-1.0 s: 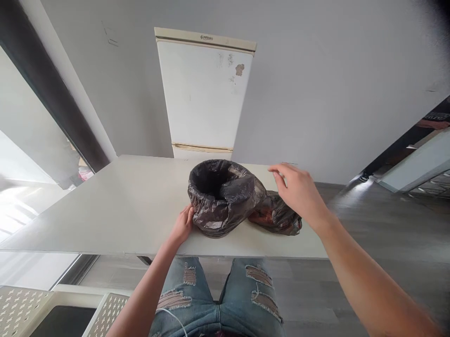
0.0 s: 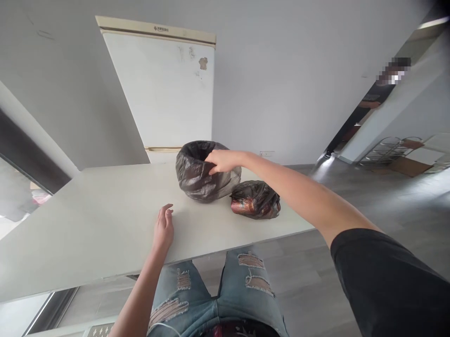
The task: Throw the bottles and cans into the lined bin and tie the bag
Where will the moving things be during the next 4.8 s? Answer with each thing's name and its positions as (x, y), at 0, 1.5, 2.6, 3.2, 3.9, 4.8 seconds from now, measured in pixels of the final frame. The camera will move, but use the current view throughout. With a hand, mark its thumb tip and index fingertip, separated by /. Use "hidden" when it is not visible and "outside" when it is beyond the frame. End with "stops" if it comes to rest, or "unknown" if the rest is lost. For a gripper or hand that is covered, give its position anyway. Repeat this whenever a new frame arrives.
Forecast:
small bin lined with a black bag: (206, 171) (252, 157) stops
loose black plastic bag: (256, 199) (211, 196) (196, 184) stops
left hand: (168, 209)/(173, 206) (188, 210)/(184, 196) (199, 200)/(199, 194) (193, 195)/(193, 198) (193, 195)/(186, 189) (187, 194)/(180, 197)
right hand: (210, 175)/(209, 173) (229, 203)/(229, 202) (205, 204)/(204, 203) (205, 201)/(202, 200) (214, 192)/(214, 192) (215, 190)/(211, 183)

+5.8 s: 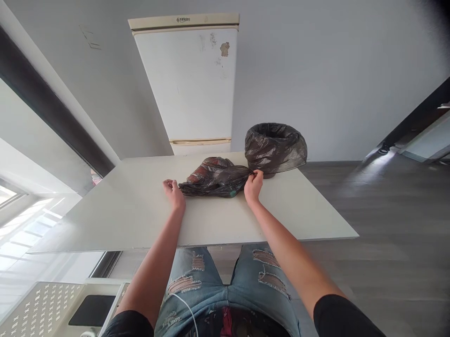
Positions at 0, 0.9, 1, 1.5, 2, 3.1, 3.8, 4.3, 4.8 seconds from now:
left hand: (175, 179)/(174, 183) (204, 193)/(209, 184) (205, 194)/(210, 184) (211, 197)/(216, 186) (207, 196)/(215, 185) (212, 191)/(206, 178) (214, 194)/(211, 181) (213, 194)/(211, 182) (214, 194)/(212, 185)
right hand: (254, 175)/(252, 172) (240, 183)/(229, 173) (241, 186)/(227, 175) (224, 201)/(217, 195) (226, 195)/(222, 193) (242, 171)/(243, 175) (229, 180)/(226, 172) (227, 183)/(222, 172) (226, 188)/(219, 174)

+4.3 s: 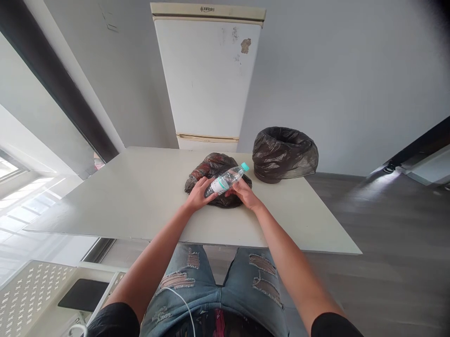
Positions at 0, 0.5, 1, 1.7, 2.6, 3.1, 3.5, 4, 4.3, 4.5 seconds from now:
loose black plastic bag: (216, 180) (216, 180) (216, 180) (216, 180) (216, 180) (224, 179) (225, 178) (225, 182) stops
clear water bottle with teal cap: (226, 180) (225, 179) (222, 178) (182, 155) (139, 163) stops
clear water bottle with teal cap: (237, 179) (237, 179) (237, 179) (237, 179) hidden hidden (239, 176) (234, 181) (224, 181) (224, 186)
left hand: (217, 193)/(216, 180) (218, 193)/(216, 183) (217, 193)/(214, 184) (181, 170)/(174, 163) (153, 176)/(138, 174) (205, 184)/(209, 183) (209, 191)/(213, 180) (209, 186)/(211, 181) (194, 176)/(210, 185) (199, 184)/(212, 195)
right hand: (233, 183)/(228, 172) (232, 188)/(225, 173) (227, 196)/(221, 174) (224, 195)/(218, 181) (231, 186)/(228, 187) (243, 185)/(244, 175) (244, 179)/(247, 173) (261, 168)/(255, 176) (247, 174)/(243, 176) (247, 176)/(242, 175)

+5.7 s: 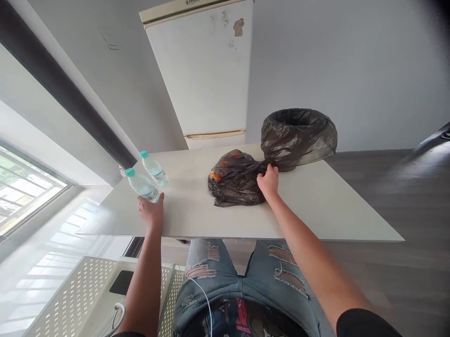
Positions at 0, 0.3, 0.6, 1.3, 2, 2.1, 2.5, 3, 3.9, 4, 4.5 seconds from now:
orange soda can: (216, 176) (216, 176) (216, 176) (216, 176) (231, 182) (233, 183) (239, 183) (229, 184) (185, 174) (182, 173) (180, 174)
left hand: (163, 194)/(146, 195) (163, 195)/(144, 195) (166, 188)/(161, 187) (219, 184)/(217, 179) (207, 177)/(206, 176) (208, 177)/(207, 177) (208, 178)/(209, 179) (213, 191)/(222, 180) (197, 174)/(188, 171) (194, 176)/(182, 173) (189, 178)/(178, 176)
right hand: (262, 174)/(264, 165) (253, 170)/(255, 179) (238, 186)/(240, 189) (238, 182)/(233, 168) (241, 187)/(232, 183) (239, 186)/(231, 178) (240, 182)/(235, 172) (239, 193)/(233, 173) (232, 187)/(230, 185) (233, 187)/(231, 186) (240, 182)/(237, 180)

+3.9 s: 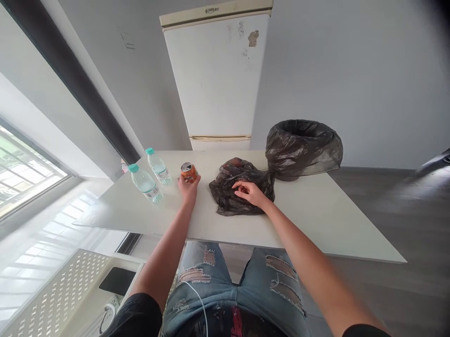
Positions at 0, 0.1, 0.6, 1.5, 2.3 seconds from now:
left hand: (200, 176)/(191, 172) (196, 178)/(185, 173) (191, 179)/(180, 176) (220, 186)/(220, 184) (223, 190)/(226, 179)
right hand: (234, 192)/(232, 190) (235, 192)/(233, 191) (242, 187)/(239, 185) (242, 186)/(238, 182) (236, 185)/(231, 178)

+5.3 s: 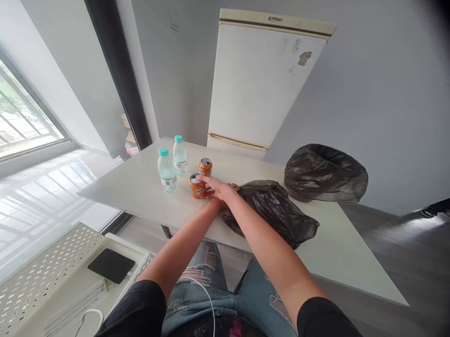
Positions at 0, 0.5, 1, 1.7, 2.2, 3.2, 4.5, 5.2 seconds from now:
loose black plastic bag: hidden hidden hidden (253, 215) (260, 221) (256, 219) (254, 212) (252, 212)

